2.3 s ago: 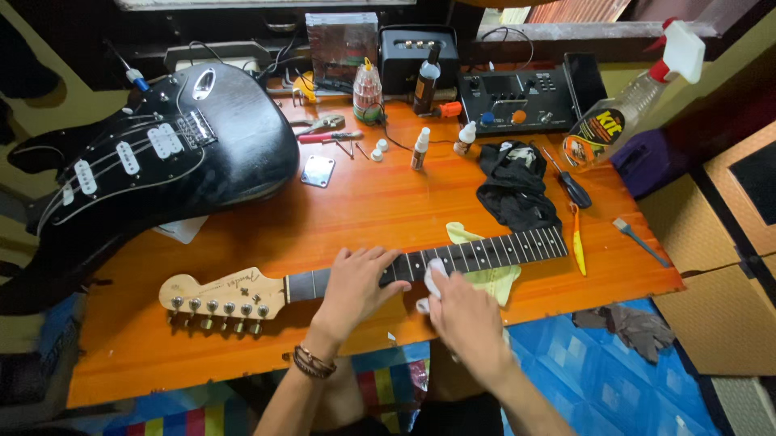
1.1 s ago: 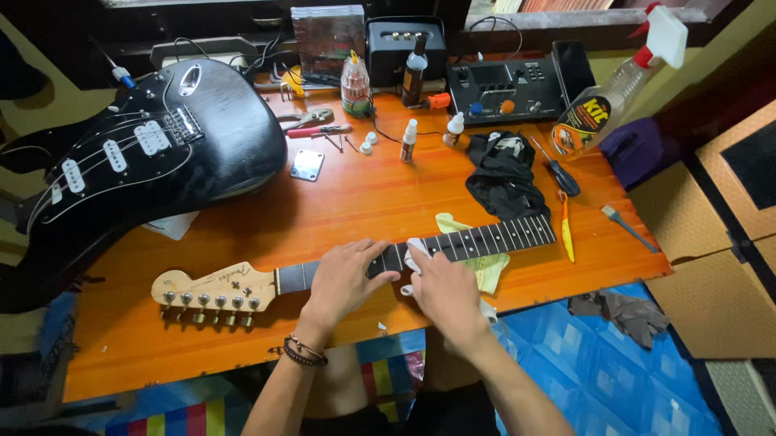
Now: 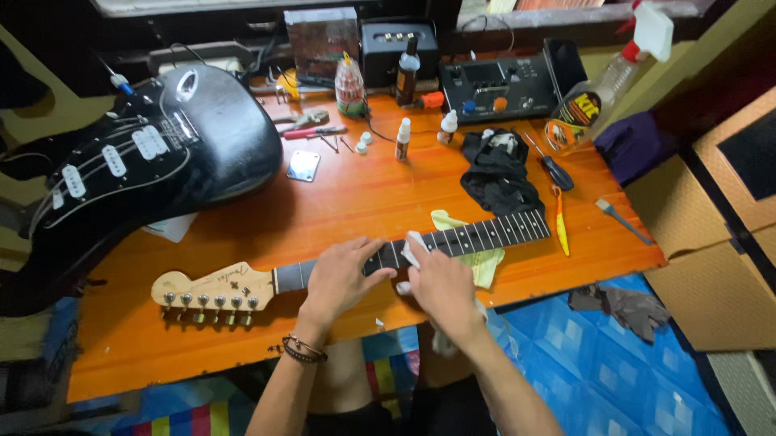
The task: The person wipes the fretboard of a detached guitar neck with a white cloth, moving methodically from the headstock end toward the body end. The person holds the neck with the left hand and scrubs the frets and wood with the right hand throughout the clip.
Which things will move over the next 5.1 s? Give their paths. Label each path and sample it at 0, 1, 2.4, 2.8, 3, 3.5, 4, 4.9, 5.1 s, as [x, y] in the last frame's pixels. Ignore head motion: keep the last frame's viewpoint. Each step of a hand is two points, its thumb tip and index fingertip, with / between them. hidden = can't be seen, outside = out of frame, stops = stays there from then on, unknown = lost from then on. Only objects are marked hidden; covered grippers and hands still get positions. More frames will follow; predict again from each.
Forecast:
white cloth: [413, 257] [429, 277] [411, 285] [414, 293] [416, 292] [422, 285] [411, 275] [427, 263] [418, 277]
right hand: [413, 269]/[407, 242] [431, 290]/[421, 261] [406, 273]/[401, 243] [406, 279]/[400, 240] [417, 300]/[414, 256] [418, 301]/[413, 257] [402, 284]/[399, 243] [419, 271]/[417, 243] [407, 269]/[410, 245]

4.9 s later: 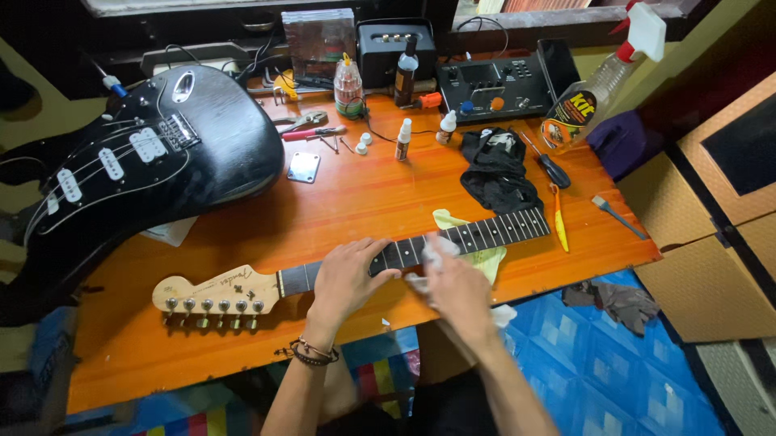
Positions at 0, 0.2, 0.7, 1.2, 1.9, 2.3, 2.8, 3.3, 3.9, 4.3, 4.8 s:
white cloth: [433, 262] [424, 276] [435, 257] [425, 264] [421, 275] [446, 263] [415, 275] [415, 267] [404, 279] [401, 270] [415, 277]
right hand: [425, 270]/[422, 242] [414, 268]/[415, 245] [425, 268]/[427, 254] [423, 275]/[413, 253] [417, 287]/[410, 262] [453, 266]/[447, 246] [419, 282]/[411, 256] [410, 267]/[405, 250] [409, 287]/[397, 266] [405, 273]/[393, 252] [419, 287]/[414, 259]

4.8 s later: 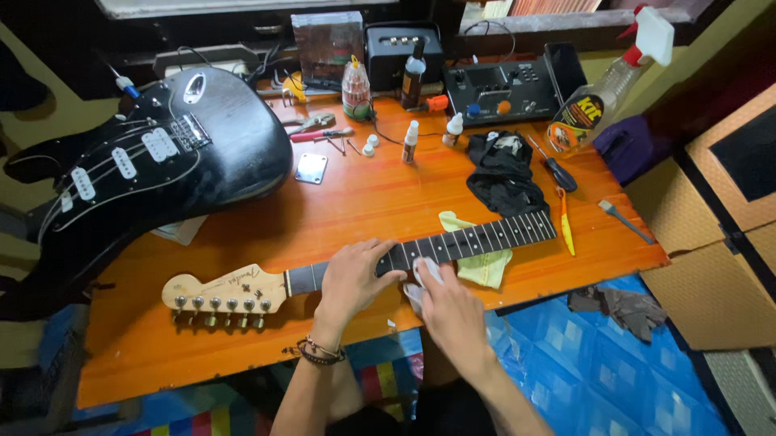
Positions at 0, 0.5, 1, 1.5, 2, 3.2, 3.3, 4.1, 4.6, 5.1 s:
white cloth: [421, 280] [418, 269] [423, 282] [420, 266] [423, 268] [436, 281] [438, 282] [438, 275] [444, 287] [447, 272]
right hand: [425, 290]/[420, 262] [424, 275]/[412, 250] [432, 292]/[417, 268] [423, 267]/[413, 245] [425, 277]/[414, 253] [445, 287]/[432, 263] [449, 284]/[433, 262] [440, 265]/[433, 238] [454, 288]/[439, 264] [454, 259]/[447, 238]

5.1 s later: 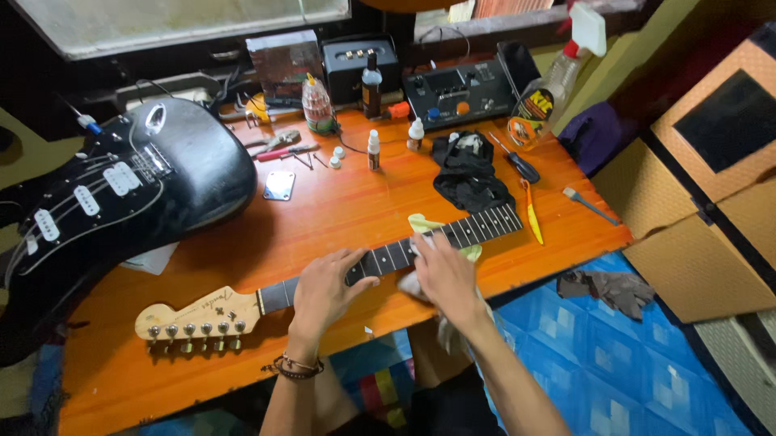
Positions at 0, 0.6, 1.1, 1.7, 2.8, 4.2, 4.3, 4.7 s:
white cloth: [416, 272] [420, 275] [418, 282] [421, 279] [422, 284] [404, 280] stops
right hand: [421, 259]/[414, 239] [427, 284]/[419, 254] [424, 277]/[418, 251] [430, 258]/[425, 245] [424, 251]/[423, 244] [405, 258]/[401, 254] [409, 267]/[405, 265] [404, 257]/[401, 261]

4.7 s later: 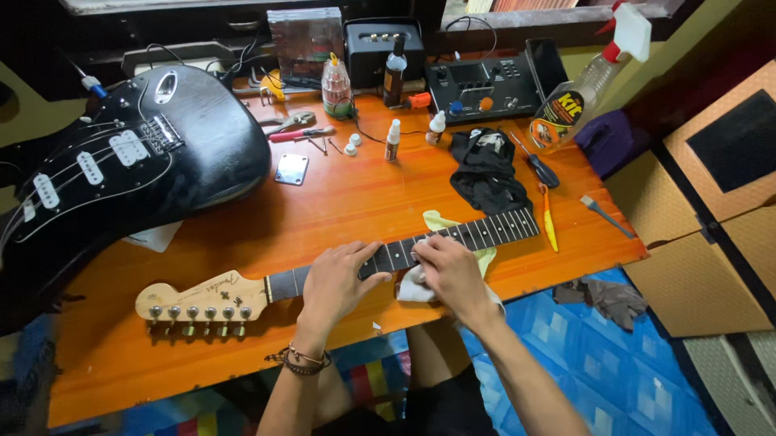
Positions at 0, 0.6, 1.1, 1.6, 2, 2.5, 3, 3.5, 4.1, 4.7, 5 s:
white cloth: [417, 281] [414, 277] [406, 282] [392, 289] [450, 264] [427, 276] [438, 280] [416, 281] stops
right hand: [418, 255]/[415, 258] [408, 242]/[409, 242] [417, 266]/[412, 269] [393, 272]/[392, 272] [465, 244]/[463, 235] [431, 257]/[433, 242] [449, 248]/[449, 241] [412, 272]/[414, 258] [411, 269]/[409, 241] [423, 267]/[418, 242] [420, 276]/[413, 250]

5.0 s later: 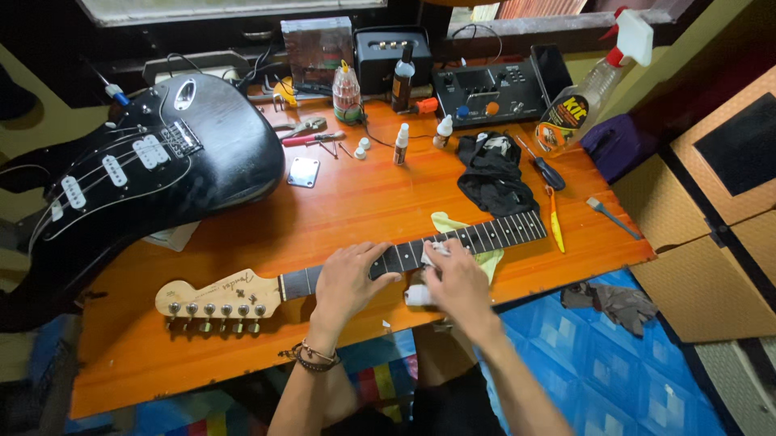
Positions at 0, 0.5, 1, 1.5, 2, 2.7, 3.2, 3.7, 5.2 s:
white cloth: [426, 276] [430, 275] [405, 282] [411, 280] [408, 279] [423, 272] [436, 263] [439, 268] [453, 268]
right hand: [430, 275]/[422, 250] [437, 259]/[422, 254] [394, 285]/[379, 276] [418, 288]/[400, 277] [413, 296]/[393, 272] [437, 292]/[413, 259] [435, 274]/[421, 244] [442, 273]/[420, 241] [458, 283]/[439, 253]

